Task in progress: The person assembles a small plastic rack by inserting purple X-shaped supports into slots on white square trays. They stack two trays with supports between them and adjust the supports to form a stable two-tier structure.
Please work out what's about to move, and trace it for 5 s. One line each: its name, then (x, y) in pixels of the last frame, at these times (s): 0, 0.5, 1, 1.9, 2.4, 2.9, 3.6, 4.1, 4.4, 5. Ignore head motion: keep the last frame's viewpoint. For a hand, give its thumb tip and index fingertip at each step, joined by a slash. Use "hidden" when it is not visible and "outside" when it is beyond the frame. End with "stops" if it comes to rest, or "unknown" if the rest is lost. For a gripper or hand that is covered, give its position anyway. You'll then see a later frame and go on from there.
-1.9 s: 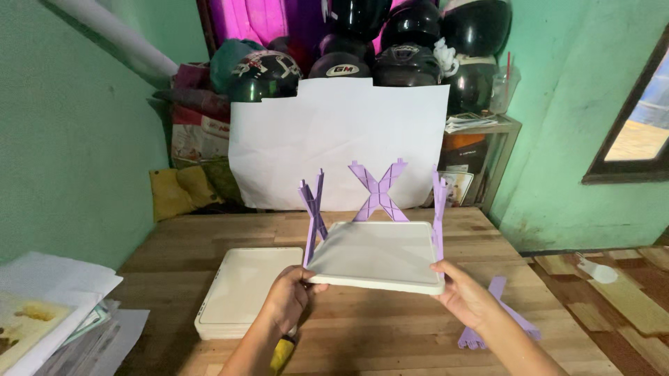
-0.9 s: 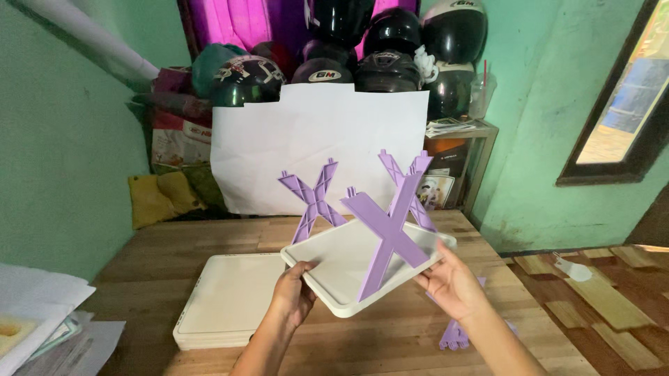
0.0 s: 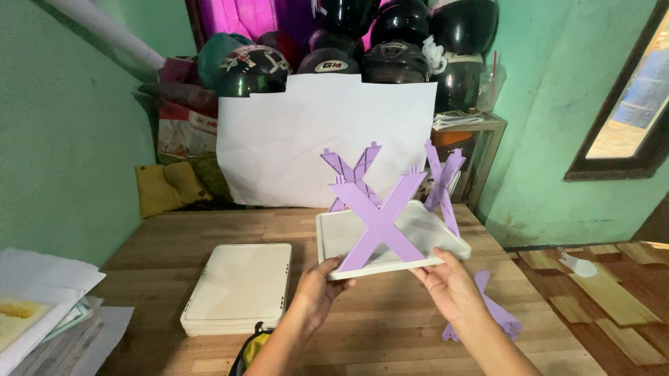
white tray with purple X supports attached: (387, 236) (383, 242) (377, 246) (378, 231) (376, 227) (373, 234) (388, 230) (377, 228) (375, 238) (378, 252)
left hand: (334, 259)/(346, 258) (360, 259)/(356, 246) (331, 246)/(334, 236) (355, 252)/(348, 245) (348, 252)/(342, 240) (326, 249)/(330, 240) (353, 267)/(348, 255) (322, 259)/(324, 245) (310, 258)/(316, 242) (307, 252)/(318, 247)
right hand: (435, 249)/(427, 239) (428, 257)/(421, 245) (451, 241)/(422, 240) (409, 265)/(410, 245) (438, 248)/(410, 241) (449, 234)/(409, 238) (436, 253)/(409, 253) (436, 255)/(416, 251) (460, 239)/(423, 243) (444, 256)/(428, 253)

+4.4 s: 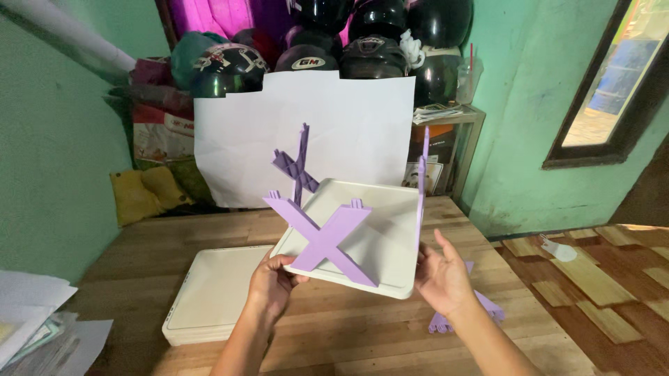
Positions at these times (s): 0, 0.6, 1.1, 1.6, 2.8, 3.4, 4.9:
white tray with purple X supports attached: (355, 234) (360, 248) (370, 236) (354, 257) (348, 294) (352, 298) (348, 311)
white square tray: (221, 287) (221, 287) (221, 287) (221, 287) (221, 287) (221, 287) (228, 271)
left hand: (291, 258)/(297, 241) (287, 253)/(299, 247) (344, 280)/(323, 258) (317, 294)/(307, 264) (306, 321)/(303, 311) (238, 331)/(240, 319) (218, 282)/(207, 261)
right hand: (439, 231)/(404, 237) (425, 249)/(410, 246) (406, 257)/(393, 252) (416, 275)/(408, 273) (402, 327)/(403, 326) (403, 322)/(403, 323) (266, 288)/(260, 290)

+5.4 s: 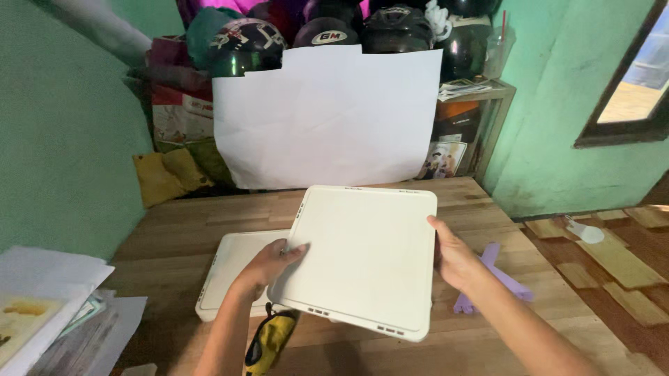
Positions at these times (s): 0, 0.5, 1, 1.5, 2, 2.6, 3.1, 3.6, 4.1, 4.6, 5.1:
white square tray: (359, 259) (380, 218) (383, 215) (373, 225) (374, 231) (373, 231) stops
left hand: (306, 250)/(288, 245) (323, 228)/(331, 228) (354, 255)/(333, 236) (340, 263)/(322, 244) (338, 267)/(321, 249) (338, 267)/(322, 250) (336, 265)/(317, 248) (338, 267)/(304, 253) (359, 268)/(359, 272) (366, 268)/(374, 278) (365, 268)/(368, 281)
right hand: (430, 217)/(413, 222) (441, 244)/(434, 246) (428, 254)/(429, 256) (418, 261)/(419, 264) (419, 264)/(414, 265) (417, 264)/(413, 265) (416, 265)/(412, 266) (415, 266)/(415, 265) (412, 266)/(405, 268) (411, 267)/(399, 271) (411, 266)/(398, 271)

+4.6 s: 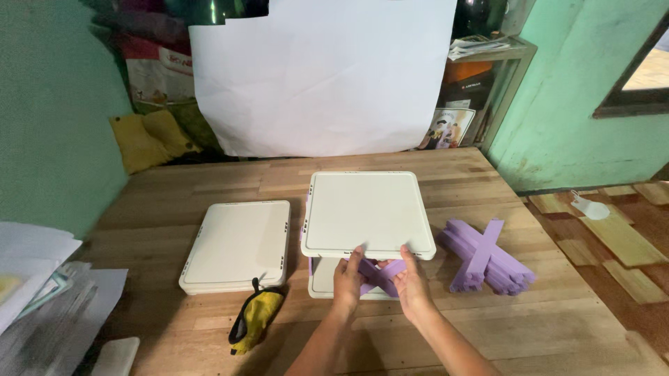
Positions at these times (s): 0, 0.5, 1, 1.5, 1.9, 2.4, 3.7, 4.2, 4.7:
left hand: (356, 248)/(365, 257) (355, 248)/(359, 261) (341, 243)/(361, 253) (342, 249)/(342, 253) (296, 246)/(301, 248) (326, 255)/(343, 257) (324, 255)/(325, 250) (329, 252)/(329, 252) (332, 250)/(334, 248)
right hand: (405, 248)/(392, 251) (406, 247)/(391, 251) (404, 248)/(392, 251) (405, 250)/(394, 254) (429, 256)/(417, 262) (417, 250)/(419, 245) (419, 248)/(413, 246) (400, 266)/(398, 263) (406, 256)/(407, 249)

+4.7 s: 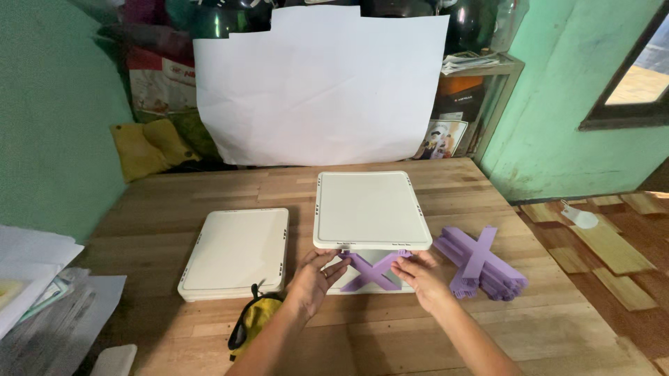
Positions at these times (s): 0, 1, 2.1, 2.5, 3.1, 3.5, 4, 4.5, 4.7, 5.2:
left hand: (330, 254)/(331, 252) (326, 249)/(330, 248) (325, 248)/(334, 251) (324, 247)/(333, 253) (325, 250)/(336, 253) (325, 252)/(336, 255) (337, 243)/(346, 247) (338, 245)/(345, 249) (339, 245)/(346, 246) (341, 247)/(350, 245)
right hand: (401, 260)/(402, 253) (401, 256)/(402, 247) (403, 256)/(403, 250) (403, 254)/(402, 251) (403, 256)/(403, 251) (402, 254)/(401, 248) (406, 242)/(390, 254) (406, 242)/(393, 248) (406, 242)/(393, 248) (405, 240)/(388, 245)

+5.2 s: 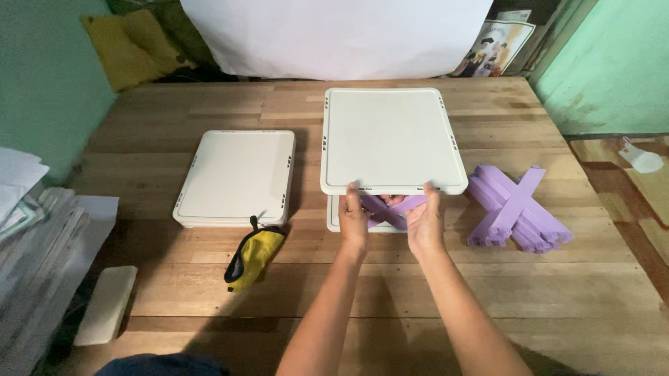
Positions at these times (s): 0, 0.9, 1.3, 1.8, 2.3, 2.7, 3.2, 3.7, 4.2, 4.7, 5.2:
white tray with purple X supports attached: (383, 214) (384, 212) (387, 212) (388, 213) (387, 212) (389, 215) (388, 214) (378, 213) (365, 245) (362, 238) (357, 228)
white square tray: (390, 139) (388, 138) (388, 139) (389, 141) (388, 140) (391, 142) (389, 141) (386, 139) (379, 159) (372, 163) (367, 156)
left hand: (350, 185)/(361, 183) (350, 184)/(373, 194) (381, 183)/(377, 185) (378, 187)/(372, 189) (350, 183)/(371, 192) (353, 188)/(374, 202) (354, 184)/(374, 188) (321, 177)/(321, 182) (337, 214)/(338, 220) (345, 218)/(339, 215) (305, 188)/(303, 191)
right hand: (429, 183)/(407, 187) (429, 182)/(410, 186) (416, 182)/(408, 184) (411, 183)/(409, 187) (435, 181)/(408, 185) (441, 184)/(412, 185) (440, 182)/(412, 181) (432, 181)/(418, 188) (374, 211)/(430, 190) (420, 201)/(432, 180) (445, 196)/(450, 193)

